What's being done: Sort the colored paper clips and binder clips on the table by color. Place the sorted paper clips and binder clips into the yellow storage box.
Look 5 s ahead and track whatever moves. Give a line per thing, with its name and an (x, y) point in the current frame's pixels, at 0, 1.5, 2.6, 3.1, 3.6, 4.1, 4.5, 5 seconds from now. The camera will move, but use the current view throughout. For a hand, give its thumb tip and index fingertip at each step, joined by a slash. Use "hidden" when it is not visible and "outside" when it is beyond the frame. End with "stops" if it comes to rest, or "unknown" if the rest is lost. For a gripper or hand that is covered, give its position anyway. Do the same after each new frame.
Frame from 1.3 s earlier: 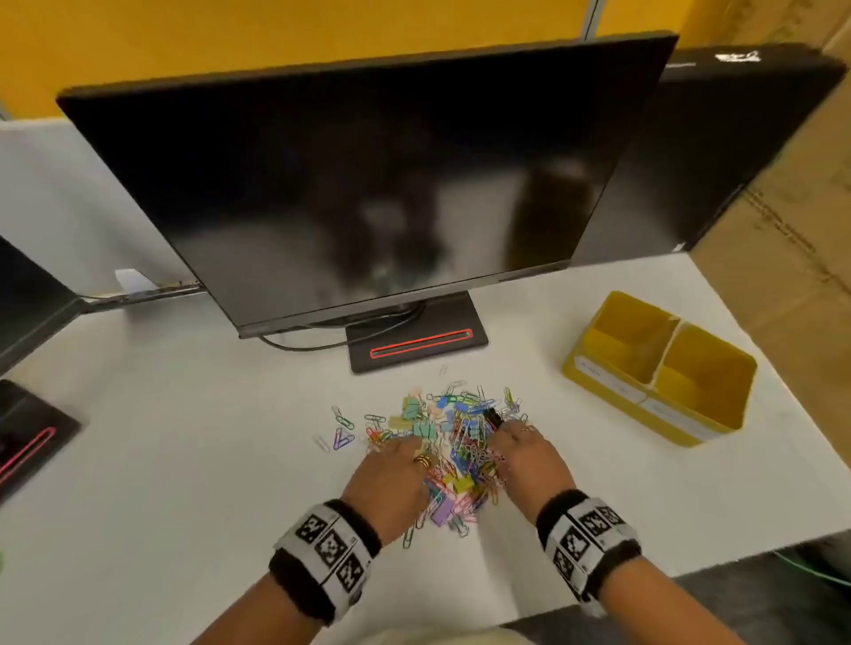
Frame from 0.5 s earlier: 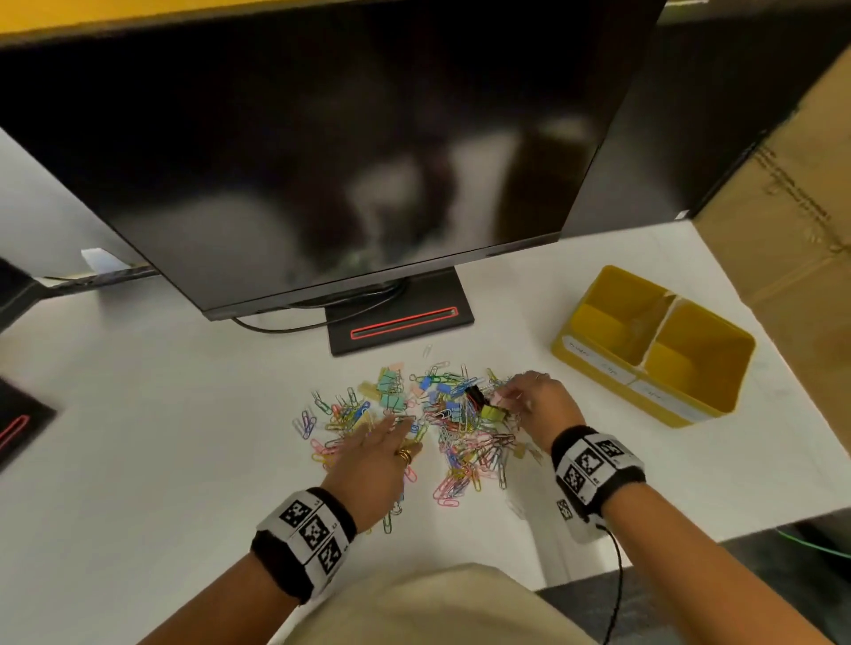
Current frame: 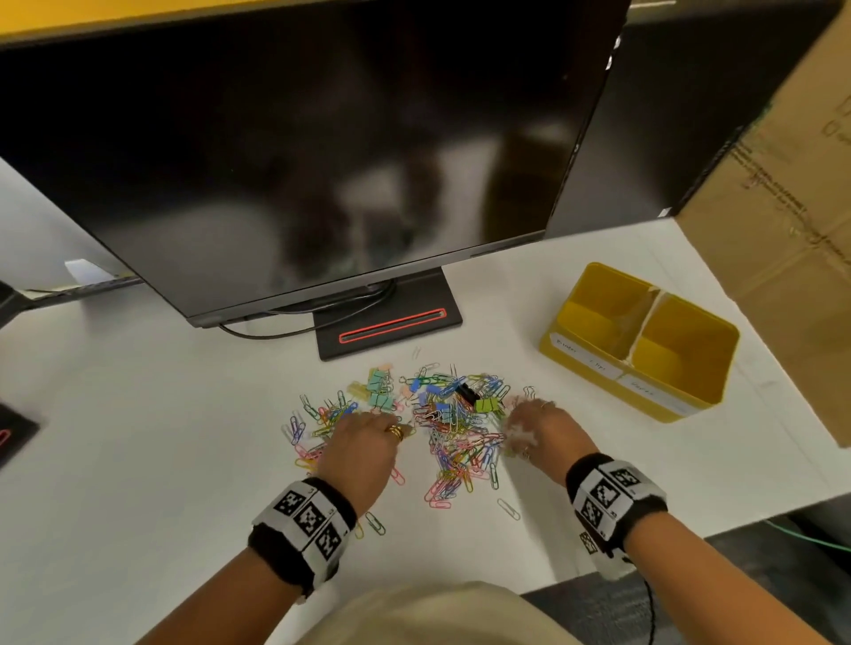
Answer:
lime green binder clip: (487, 404) (487, 404) (487, 404) (487, 404) (487, 404) (487, 404) (488, 385) (489, 363)
bunch of colored paper clips: hidden hidden (472, 467) (541, 443) (687, 348) (660, 367) stops
left hand: (392, 455)/(405, 434) (434, 433)/(444, 420) (440, 461)/(449, 449) (487, 403)/(485, 397) (701, 334)/(682, 322) (470, 402)/(489, 387) (455, 397)/(454, 390) (468, 389)/(473, 389)
right hand: (511, 441)/(508, 421) (551, 466)/(522, 433) (510, 474)/(490, 451) (543, 443)/(529, 444) (701, 353)/(703, 346) (513, 518)/(519, 462) (527, 408)/(521, 395) (535, 417)/(517, 403)

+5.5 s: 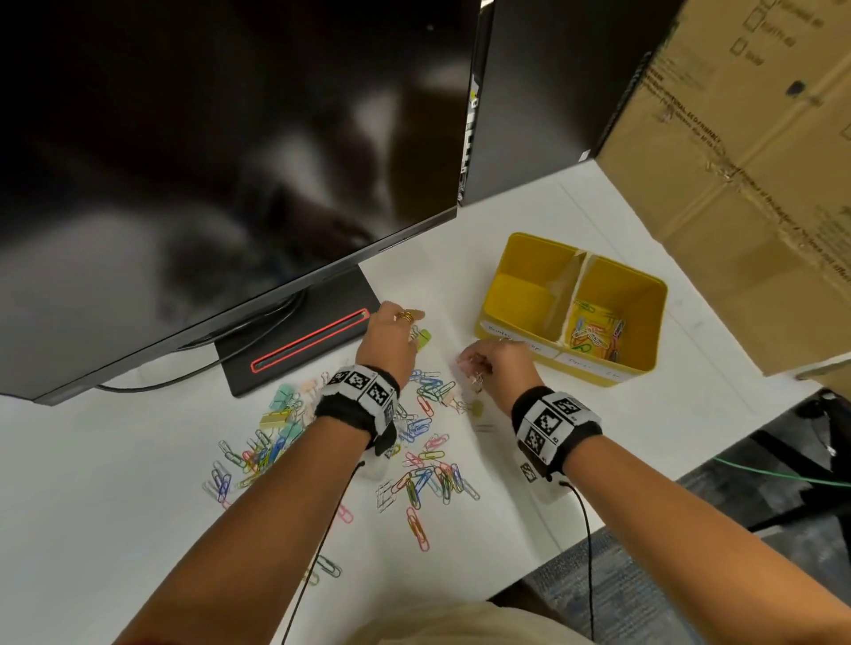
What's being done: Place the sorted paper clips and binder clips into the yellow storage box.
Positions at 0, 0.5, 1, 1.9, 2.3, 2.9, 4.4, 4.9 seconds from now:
large black binder clip: (388, 427) (388, 427) (388, 427) (388, 427) (351, 476) (265, 460) (182, 521) (182, 521)
pink binder clips: (471, 368) (455, 335) stops
bunch of colored paper clips: hidden hidden hidden hidden (419, 479) (407, 468) (427, 461) (437, 445)
left hand: (408, 335)/(418, 318) (394, 409)/(433, 361) (388, 448)/(427, 400) (335, 442)/(343, 433) (366, 465)/(357, 443) (276, 450)/(280, 444) (431, 532)/(385, 439) (416, 461)/(412, 429)
right hand: (487, 369)/(462, 362) (454, 410)/(457, 390) (480, 380)/(465, 366) (420, 466)/(393, 444) (402, 402)/(367, 376) (426, 449)/(386, 418) (455, 522)/(439, 419) (456, 463)/(443, 432)

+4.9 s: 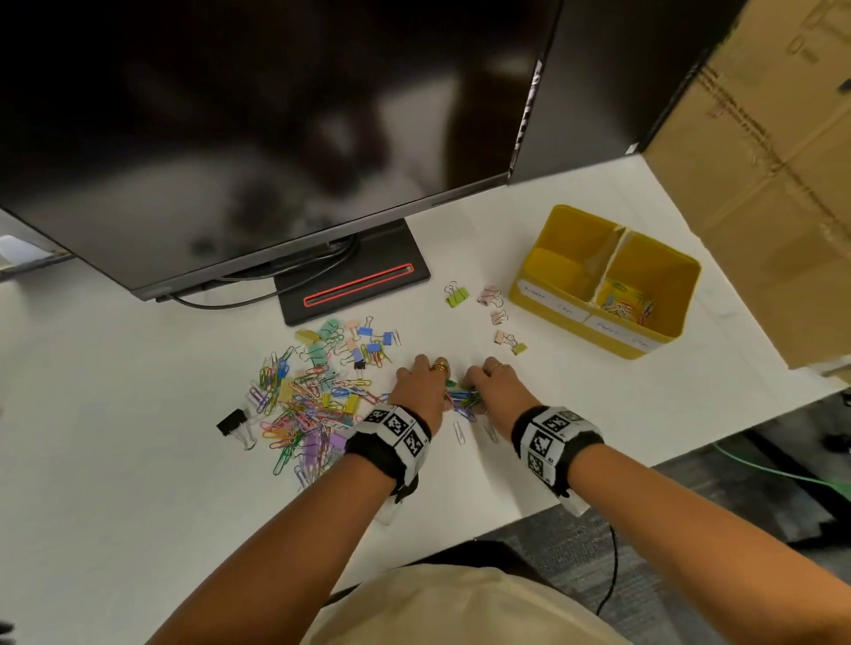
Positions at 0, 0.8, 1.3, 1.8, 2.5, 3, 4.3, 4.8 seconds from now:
bunch of colored paper clips: (461, 396) (649, 294) (624, 299) (624, 299) (624, 299) (624, 299) hidden hidden
bunch of colored paper clips: hidden hidden hidden (470, 400) (467, 409) (438, 398) hidden hidden
left hand: (443, 400)/(442, 373) (582, 282)/(569, 285) (589, 267)/(601, 257) (461, 394)/(454, 359) (466, 444)/(447, 377) (424, 409)/(415, 399) (438, 393)/(441, 369) (352, 434)/(357, 400)
right hand: (479, 409)/(470, 381) (648, 281)/(651, 278) (628, 322)/(619, 319) (494, 418)/(493, 371) (484, 447)/(477, 374) (464, 379)/(447, 366) (496, 412)/(504, 378) (428, 444)/(430, 376)

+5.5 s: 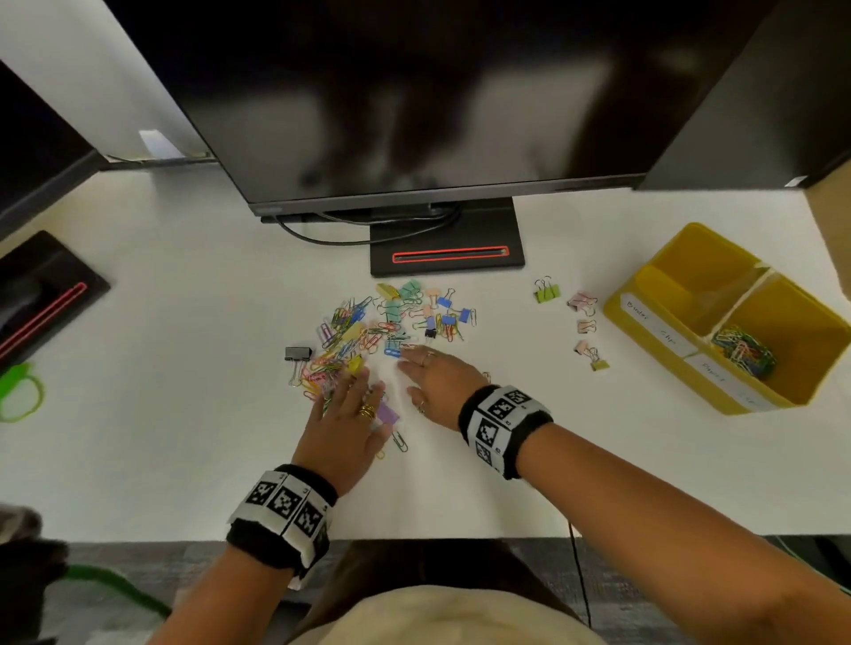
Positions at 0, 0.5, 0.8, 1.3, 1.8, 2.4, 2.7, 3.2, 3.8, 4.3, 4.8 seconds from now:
purple binder clip: (387, 415) (387, 415) (387, 415) (387, 415) (387, 415) (393, 394) (396, 382) (379, 378) stops
blue binder clip: (465, 315) (465, 315) (465, 315) (465, 315) (465, 315) (465, 315) (465, 315) (465, 315) (465, 315) (465, 315) (486, 308)
bunch of colored paper clips: hidden hidden hidden (468, 391) (475, 396) (452, 395) (454, 406) (466, 403) (506, 403) (752, 345) (747, 350)
left hand: (386, 424)/(378, 392) (368, 372)/(394, 340) (357, 368)/(373, 357) (329, 379)/(344, 356) (351, 388)/(352, 371) (418, 403)/(416, 391) (399, 403)/(409, 391) (453, 431)/(447, 370) (477, 391)/(478, 379) (734, 340)/(715, 338) (586, 287)/(600, 283)
right hand: (412, 385)/(402, 362) (429, 394)/(426, 390) (423, 378)/(400, 341) (483, 386)/(466, 358) (363, 462)/(338, 438) (490, 429)/(466, 405) (457, 392)/(435, 361) (474, 437)/(469, 374) (548, 404)/(533, 383) (794, 331)/(787, 329) (677, 323)/(663, 307)

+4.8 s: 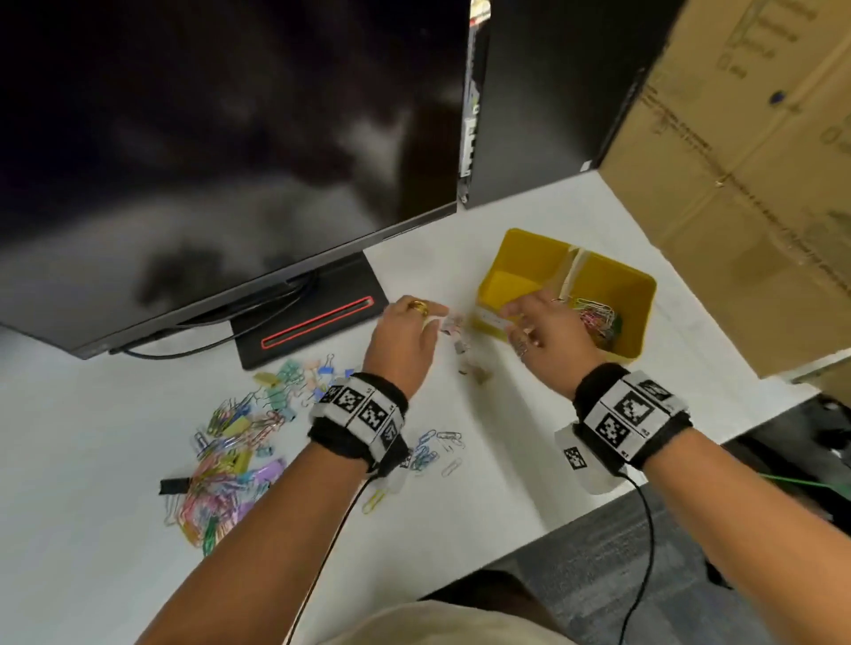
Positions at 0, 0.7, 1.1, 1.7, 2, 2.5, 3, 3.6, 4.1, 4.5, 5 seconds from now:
purple binder clip: (269, 472) (269, 472) (269, 472) (269, 472) (284, 503) (270, 496) hidden hidden (244, 485) stops
blue binder clip: (368, 362) (392, 343) (430, 343) stops
left hand: (432, 321)/(445, 312) (303, 463)/(308, 419) (264, 479)/(242, 438) (284, 511)/(285, 495) (306, 500)/(292, 478) (290, 494)/(269, 467) (294, 492)/(283, 478) (327, 401)/(347, 364) (365, 431)/(393, 390) (366, 478)/(359, 427) (410, 510)/(375, 414)
right hand: (515, 327)/(502, 315) (363, 384)/(340, 357) (356, 472)/(313, 464) (325, 465)/(305, 448) (318, 469)/(319, 466) (322, 459)/(305, 448) (405, 373)/(399, 368) (404, 353)/(389, 351) (428, 329)/(412, 322) (433, 413)/(393, 394) (444, 471)/(439, 403)

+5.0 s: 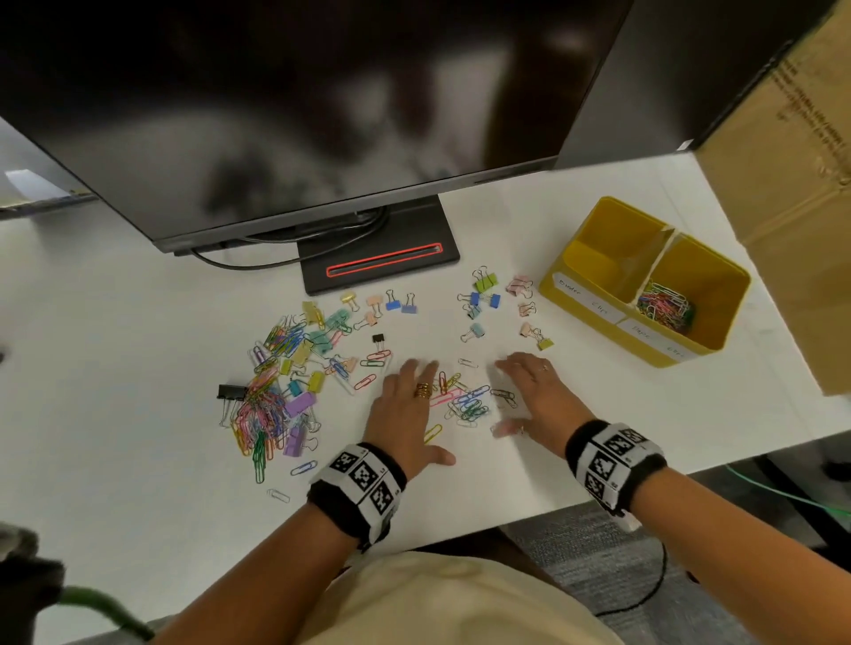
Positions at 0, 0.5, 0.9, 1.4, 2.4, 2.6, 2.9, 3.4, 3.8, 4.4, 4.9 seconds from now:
bunch of colored paper clips: (465, 400) (458, 402) (446, 403) (501, 372) (498, 396) (494, 395) (652, 302) (667, 308) stops
small bunch of colored paper clips: hidden hidden hidden (416, 393) (425, 389) (430, 393) (436, 387) (451, 415) (453, 410) (420, 402) (369, 423)
left hand: (456, 456)/(433, 360) (432, 423)/(432, 393) (421, 400)/(421, 393) (400, 370)/(405, 362) (434, 393)/(410, 379) (433, 395)/(412, 392) (444, 390)/(430, 408) (423, 370)/(439, 366) (460, 427)/(435, 390) (435, 408)/(430, 414) (381, 371)/(384, 406)
right hand: (493, 426)/(495, 361) (466, 414)/(448, 379) (490, 428)/(471, 409) (487, 374)/(479, 369) (505, 392)/(509, 383) (497, 393)/(508, 390) (676, 262)/(676, 265) (569, 347)/(557, 340) (516, 404)/(510, 403) (537, 406)/(509, 400) (471, 377)/(467, 384)

